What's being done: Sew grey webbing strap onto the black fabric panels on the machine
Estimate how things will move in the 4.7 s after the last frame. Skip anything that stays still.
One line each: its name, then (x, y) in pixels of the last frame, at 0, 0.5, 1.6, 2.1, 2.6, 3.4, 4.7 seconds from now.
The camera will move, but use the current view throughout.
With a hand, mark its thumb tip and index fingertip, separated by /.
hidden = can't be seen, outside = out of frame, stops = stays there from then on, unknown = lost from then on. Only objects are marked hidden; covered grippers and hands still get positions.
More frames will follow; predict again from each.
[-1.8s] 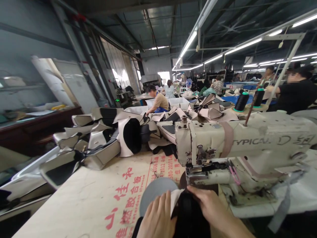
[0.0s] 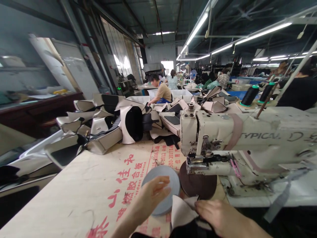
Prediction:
black and beige fabric panel: (187, 221) (194, 218) (197, 211) (189, 214) (194, 220) (193, 211) (185, 212)
left hand: (173, 194)/(174, 189) (180, 204)/(196, 198) (195, 196)/(191, 202) (191, 192)/(182, 201) (184, 210)/(193, 195) (181, 193)/(191, 186) (175, 191)/(171, 206)
right hand: (209, 213)/(194, 212) (200, 198)/(196, 200) (203, 200)/(199, 203) (200, 197)/(193, 194) (199, 197)/(195, 200) (196, 185)/(195, 188) (193, 188)/(190, 193)

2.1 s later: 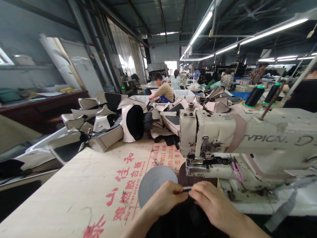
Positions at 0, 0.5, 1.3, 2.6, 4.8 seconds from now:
black and beige fabric panel: (186, 219) (191, 226) (190, 216) (182, 216) (147, 177)
left hand: (189, 195)/(179, 205) (181, 215)/(191, 199) (178, 196)/(189, 189) (173, 193)/(167, 209) (187, 162)/(180, 165)
right hand: (198, 202)/(191, 198) (197, 201)/(193, 204) (194, 188)/(194, 192) (191, 191)/(188, 196) unknown

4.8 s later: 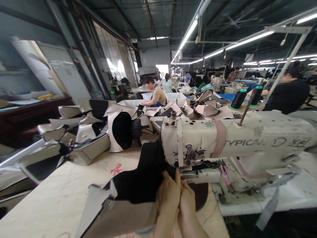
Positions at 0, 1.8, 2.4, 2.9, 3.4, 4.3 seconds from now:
black and beige fabric panel: (133, 193) (133, 182) stops
left hand: (177, 171)/(170, 175) (168, 178)/(171, 172) (169, 176)/(170, 174) (169, 172)/(170, 179) (171, 169)/(170, 181) (172, 169)/(170, 182)

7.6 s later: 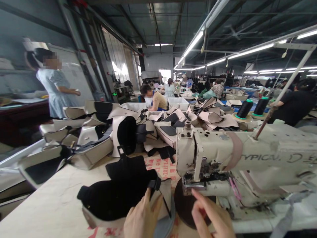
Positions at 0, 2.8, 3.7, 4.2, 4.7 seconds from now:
black and beige fabric panel: (124, 195) outside outside outside outside
left hand: (153, 200)/(151, 190) (184, 223)/(189, 214) (176, 227)/(182, 218) (183, 220)/outside outside
right hand: (192, 208)/(190, 187) (205, 223)/(195, 206) outside unknown

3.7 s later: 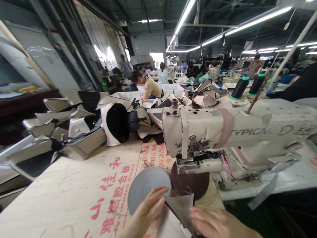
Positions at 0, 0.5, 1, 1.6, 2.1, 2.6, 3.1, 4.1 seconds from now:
black and beige fabric panel: (176, 218) (178, 221) (185, 227) (182, 213) (183, 215) (195, 225) (192, 224) (184, 229)
left hand: (166, 203)/(173, 195) (174, 196)/(170, 212) (172, 230)/(185, 211) (182, 177)/(177, 168) (164, 170)/(166, 165) (185, 215)/(191, 210) (187, 225)/(190, 217) (188, 204)/(179, 215)

